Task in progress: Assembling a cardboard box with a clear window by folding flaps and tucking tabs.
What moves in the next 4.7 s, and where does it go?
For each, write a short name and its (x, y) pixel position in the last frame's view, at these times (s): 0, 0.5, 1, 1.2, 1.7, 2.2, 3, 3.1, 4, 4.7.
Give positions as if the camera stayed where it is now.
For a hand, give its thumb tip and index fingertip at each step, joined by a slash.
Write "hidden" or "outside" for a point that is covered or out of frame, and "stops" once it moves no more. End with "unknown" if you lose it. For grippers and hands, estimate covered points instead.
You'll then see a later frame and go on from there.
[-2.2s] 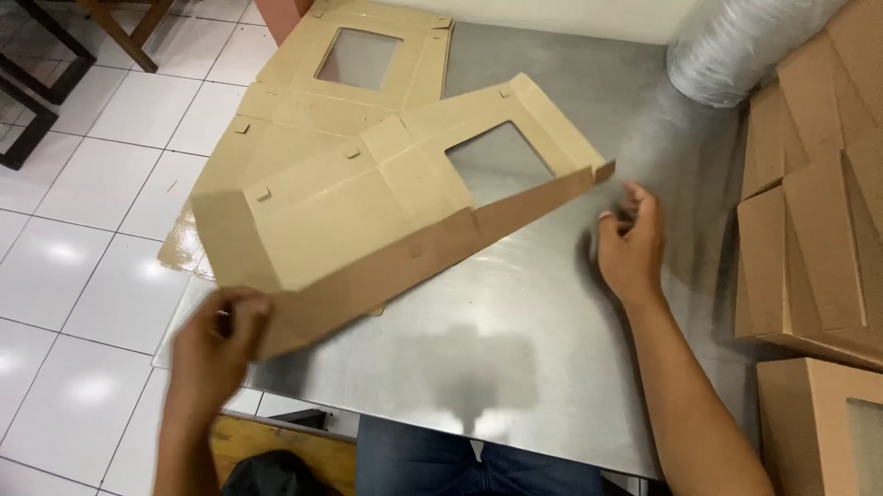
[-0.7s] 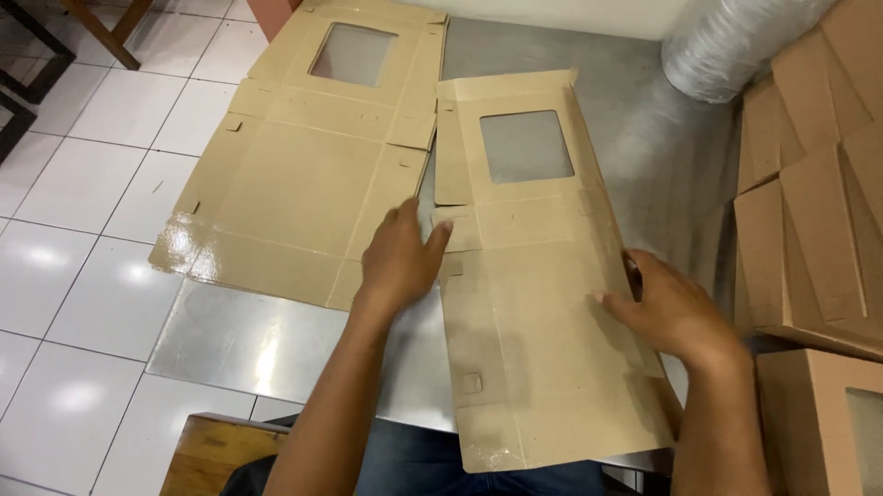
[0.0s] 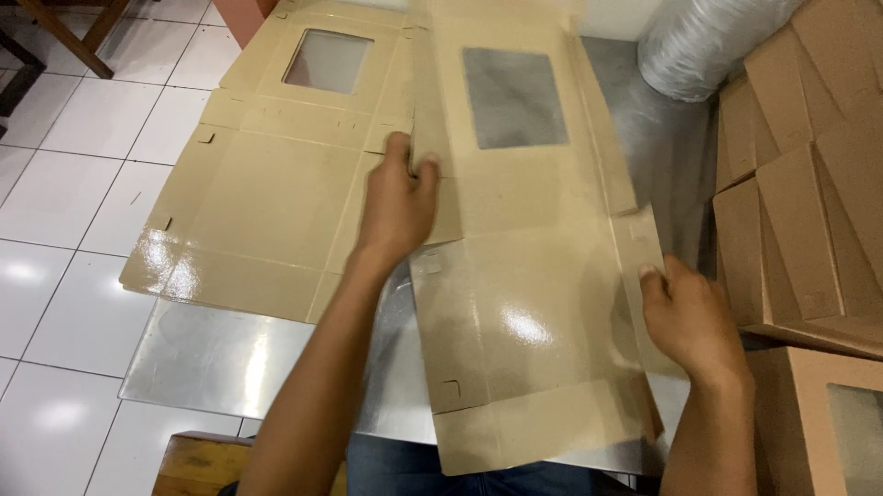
brown cardboard box blank with clear window: (531, 231) (449, 224) (490, 164) (492, 161) (486, 152) (483, 164) (476, 172) (480, 171) (494, 172) (489, 174)
left hand: (428, 161)/(415, 160) (397, 304)/(407, 296) (512, 234)/(543, 233) (539, 291)/(542, 276) (427, 324)/(406, 277) (403, 329)/(389, 301) (433, 343)/(415, 311) (435, 343)/(417, 310) (415, 305)/(408, 297) (404, 303)/(402, 278)
right hand: (647, 272)/(651, 296) (517, 114)/(523, 110) (515, 214)/(522, 179) (529, 223)/(540, 189) (536, 205)/(543, 170) (559, 198)/(585, 167) (569, 185)/(584, 153) (573, 187)/(590, 156) (468, 282)/(459, 264) (437, 341)/(436, 335)

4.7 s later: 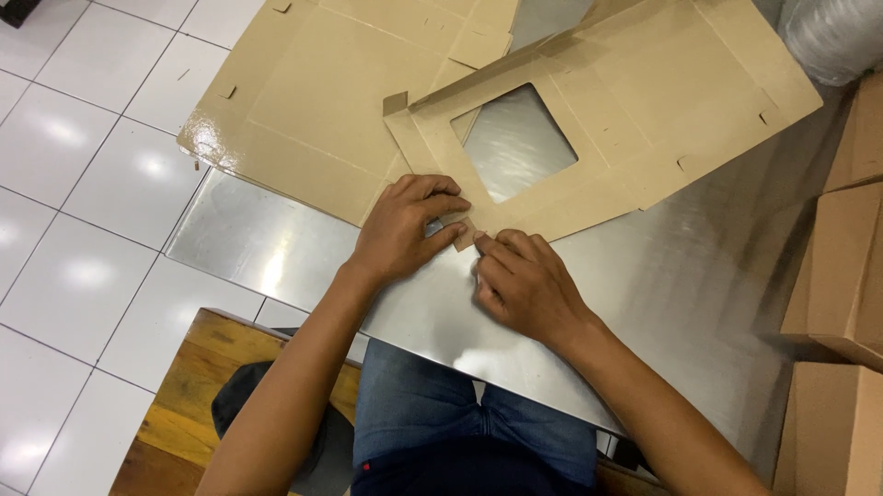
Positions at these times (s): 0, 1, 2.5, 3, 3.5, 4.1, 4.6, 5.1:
left hand: (460, 232)/(464, 206) (462, 231)/(464, 207) (462, 231)/(466, 208) (464, 231)/(469, 208) (475, 244)/(495, 223) (498, 232)/(493, 224) (489, 229)/(505, 204) (494, 223)/(507, 205)
right hand: (487, 278)/(489, 272) (486, 272)/(493, 273) (472, 286)/(476, 281) (487, 271)/(492, 268) (629, 238)/(614, 192) (614, 185)/(615, 166) (572, 184)/(610, 129) (575, 225)/(577, 221)

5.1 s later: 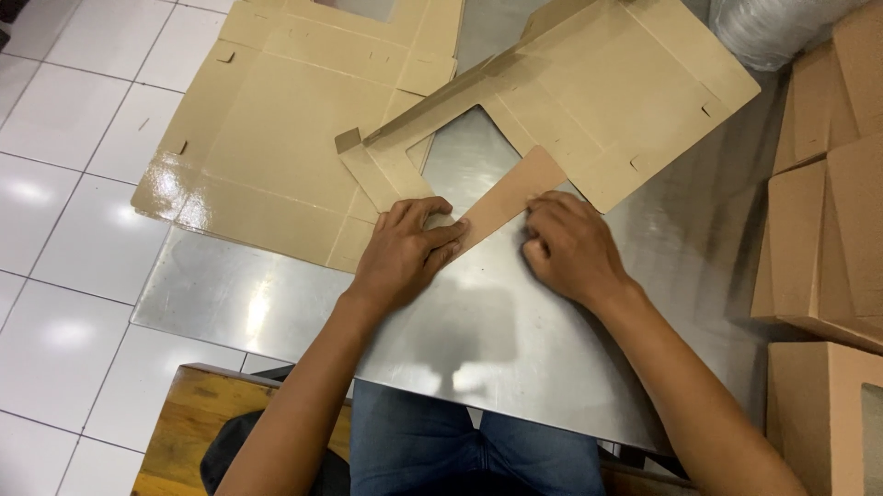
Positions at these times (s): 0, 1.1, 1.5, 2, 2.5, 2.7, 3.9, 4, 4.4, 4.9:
left hand: (457, 246)/(467, 226) (447, 243)/(465, 225) (449, 244)/(467, 226) (448, 244)/(465, 226) (447, 246)/(463, 225) (449, 246)/(465, 225) (447, 248)/(462, 228) (448, 247)/(463, 228) (450, 244)/(464, 226) (447, 255)/(418, 223)
right hand: (537, 237)/(538, 234) (506, 266)/(501, 260) (574, 219)/(569, 218) (500, 259)/(502, 254) (466, 286)/(475, 286) (524, 244)/(521, 232) (457, 297)/(463, 292) (470, 293)/(475, 287) (566, 204)/(561, 195) (584, 209)/(575, 213)

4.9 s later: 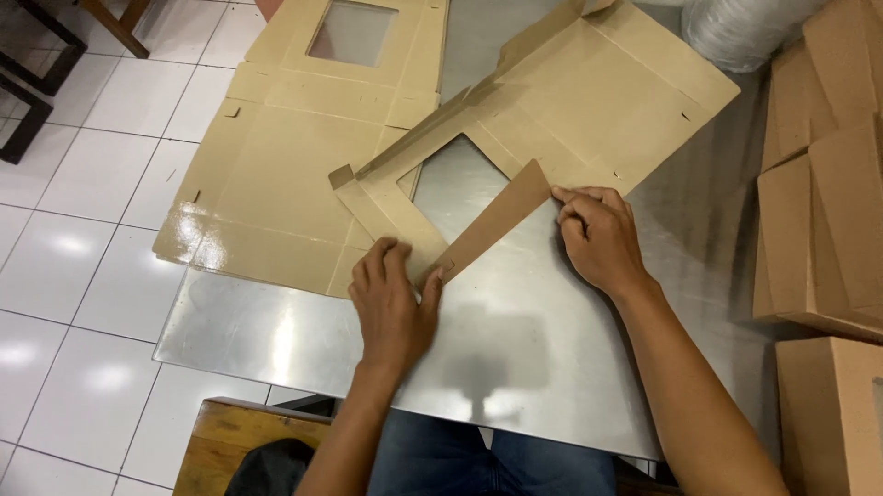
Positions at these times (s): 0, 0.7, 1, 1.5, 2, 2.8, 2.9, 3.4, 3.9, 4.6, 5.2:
brown cardboard box blank with clear window: (533, 135) (522, 133) (487, 144) (481, 163) stops
left hand: (438, 274)/(409, 246) (458, 247)/(446, 253) (377, 250)/(366, 250) (389, 283)/(358, 256) (496, 241)/(491, 231) (482, 228)/(476, 203) stops
right hand: (570, 220)/(562, 224) (555, 230)/(557, 194) (526, 260)/(537, 201) (531, 244)/(526, 219) (529, 240)/(536, 214) (533, 241)/(530, 232) (532, 250)/(526, 238) (502, 274)/(495, 267) (530, 248)/(526, 246) (493, 274)/(493, 273) (527, 247)/(528, 247)

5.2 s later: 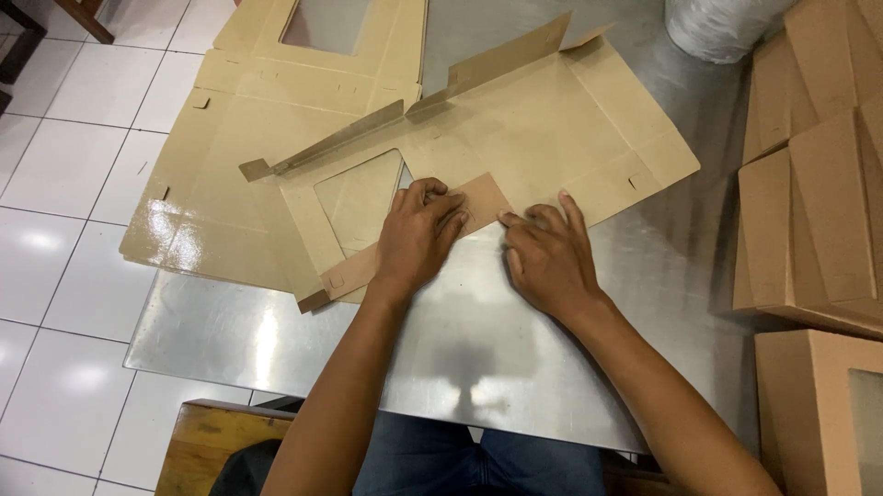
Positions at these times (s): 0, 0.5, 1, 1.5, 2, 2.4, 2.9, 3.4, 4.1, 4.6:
brown cardboard box blank with clear window: (466, 163) (464, 162) (465, 165) (463, 164) (451, 173) (452, 174) (449, 175) (456, 187) (458, 182) (459, 174)
left hand: (465, 219)/(460, 197) (462, 217)/(460, 198) (461, 216)/(460, 198) (460, 217)/(458, 197) (447, 229)/(449, 213) (449, 230)/(448, 213) (449, 232)/(449, 214) (443, 256)/(447, 234) (477, 245)/(494, 219) (488, 223)/(496, 204)
right hand: (514, 245)/(514, 245) (488, 262)/(491, 261) (489, 261)/(491, 262) (548, 231)/(537, 234) (741, 171)/(709, 162) (756, 169)/(691, 163) (716, 174)/(691, 163) (590, 201)/(606, 164) (564, 213)/(595, 183) (564, 223)/(559, 204)

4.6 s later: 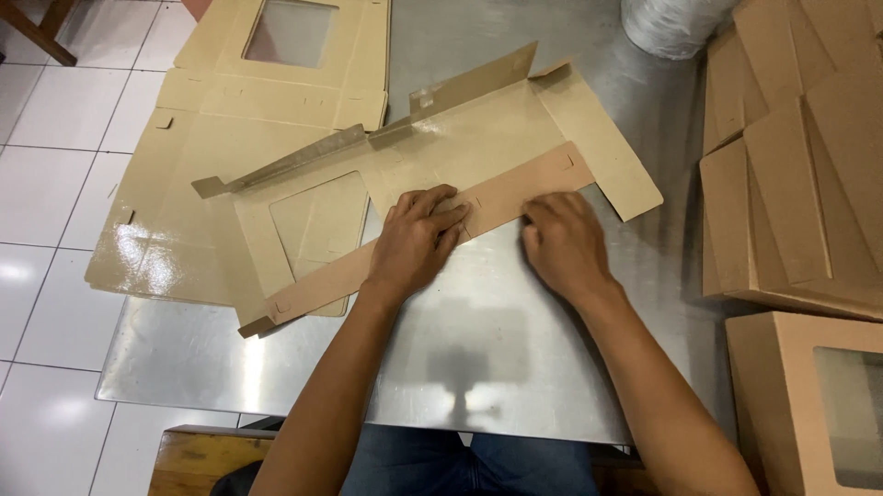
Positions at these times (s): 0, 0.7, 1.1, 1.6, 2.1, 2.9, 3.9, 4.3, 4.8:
right hand: (535, 225)/(529, 206) (493, 258)/(476, 240) (565, 218)/(550, 206) (578, 210)/(572, 188) (480, 257)/(472, 243) (516, 243)/(500, 233) (499, 252)/(489, 233) (491, 259)/(477, 246) (599, 204)/(599, 178)

